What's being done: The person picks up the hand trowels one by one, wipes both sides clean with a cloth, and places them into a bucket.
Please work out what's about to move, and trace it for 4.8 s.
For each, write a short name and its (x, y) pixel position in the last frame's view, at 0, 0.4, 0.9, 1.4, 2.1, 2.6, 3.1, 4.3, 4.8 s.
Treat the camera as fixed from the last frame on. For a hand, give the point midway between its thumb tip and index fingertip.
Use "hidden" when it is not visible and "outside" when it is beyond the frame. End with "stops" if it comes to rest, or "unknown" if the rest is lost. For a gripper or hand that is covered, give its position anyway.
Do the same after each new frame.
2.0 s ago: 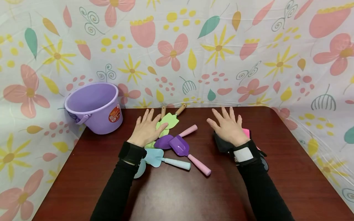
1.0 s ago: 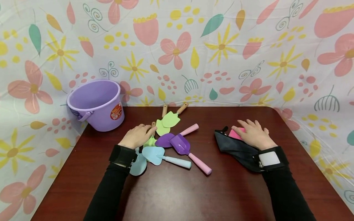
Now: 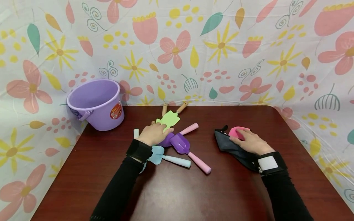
pointed purple trowel with pink handle: (176, 135) (176, 135) hidden hidden (171, 138) (174, 127) (169, 122) (176, 116) (178, 118)
gray and pink cloth: (237, 146) (237, 146) (237, 146) (237, 146) (237, 145) (235, 146) (234, 146) (225, 131) (215, 126)
left hand: (175, 128) (191, 129) (203, 126) (196, 129) (188, 127) (179, 116) (169, 110) (172, 118) (174, 125)
right hand: (239, 134) (238, 135) (237, 136) (236, 136) (235, 139) (234, 139) (234, 137) (226, 120) (215, 115)

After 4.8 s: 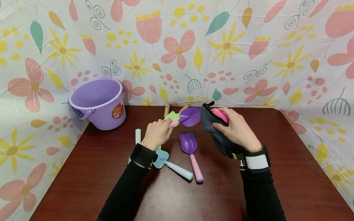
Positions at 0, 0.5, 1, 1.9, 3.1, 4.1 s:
gray and pink cloth: (219, 130) (209, 125) (200, 121) (201, 120) (218, 116) (200, 111)
left hand: (177, 126) (181, 127) (183, 124) (184, 127) (183, 125) (189, 120)
right hand: (219, 117) (211, 115) (202, 115) (205, 113) (226, 108) (203, 107)

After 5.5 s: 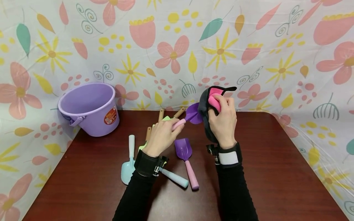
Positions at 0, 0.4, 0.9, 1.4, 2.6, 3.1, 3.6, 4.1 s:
gray and pink cloth: (211, 112) (196, 114) (195, 115) (211, 112) hidden (198, 121) (211, 116) (216, 115)
left hand: (188, 123) (186, 122) (185, 119) (186, 121) (192, 124) (192, 128) (190, 130) (187, 129)
right hand: (217, 102) (201, 106) (201, 109) (219, 102) unknown

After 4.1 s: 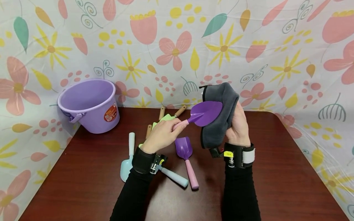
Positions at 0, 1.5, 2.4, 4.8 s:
pointed purple trowel with pink handle: (191, 119) (193, 116) (195, 123) (197, 127)
gray and pink cloth: (218, 115) (203, 122) (215, 118) (208, 120)
left hand: (188, 129) (191, 126) (190, 132) (192, 135)
right hand: (235, 95) (220, 102) (235, 101) (228, 105)

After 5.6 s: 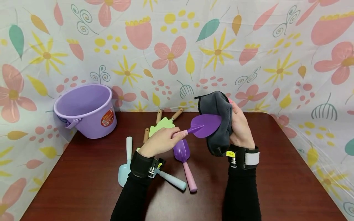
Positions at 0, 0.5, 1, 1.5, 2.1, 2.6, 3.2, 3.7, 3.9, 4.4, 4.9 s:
pointed purple trowel with pink handle: (191, 130) (187, 127) (172, 121) (124, 108) (78, 96) (83, 107) (86, 111) hidden hidden hidden hidden
gray and pink cloth: (218, 122) (221, 123) (233, 126) (238, 134) (239, 140) (235, 144) (230, 146) (228, 146) (226, 146) (224, 146) (223, 145)
left hand: (187, 138) (183, 135) (171, 128) (122, 115) (78, 102) (83, 106) (88, 112) (86, 114) (85, 114) (88, 112) (90, 108)
right hand: (229, 103) (232, 105) (243, 107) (242, 116) (238, 123) (236, 129) (231, 132) (229, 133) (227, 133) (225, 134) (224, 133)

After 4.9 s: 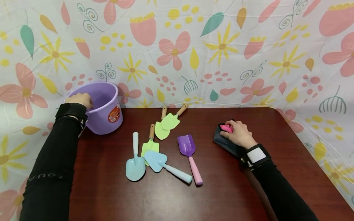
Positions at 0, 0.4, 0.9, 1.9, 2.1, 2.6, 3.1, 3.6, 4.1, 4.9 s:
gray and pink cloth: (228, 141) (229, 141) (231, 142) (231, 142) (231, 141) (231, 142) (231, 142) (231, 142) (233, 144) (232, 128)
rounded light blue trowel: (136, 156) (136, 156) (136, 156) (136, 156) (136, 156) (136, 156) (135, 155) (135, 154) (130, 149) (149, 125)
left hand: (97, 106) (101, 96) (104, 92) (152, 134) (157, 138) (145, 142) (139, 143) (136, 142) (127, 138) (144, 131)
right hand: (229, 128) (230, 127) (232, 128) (235, 133) (234, 133) (236, 133) (233, 134) (233, 134) (237, 135) (234, 118)

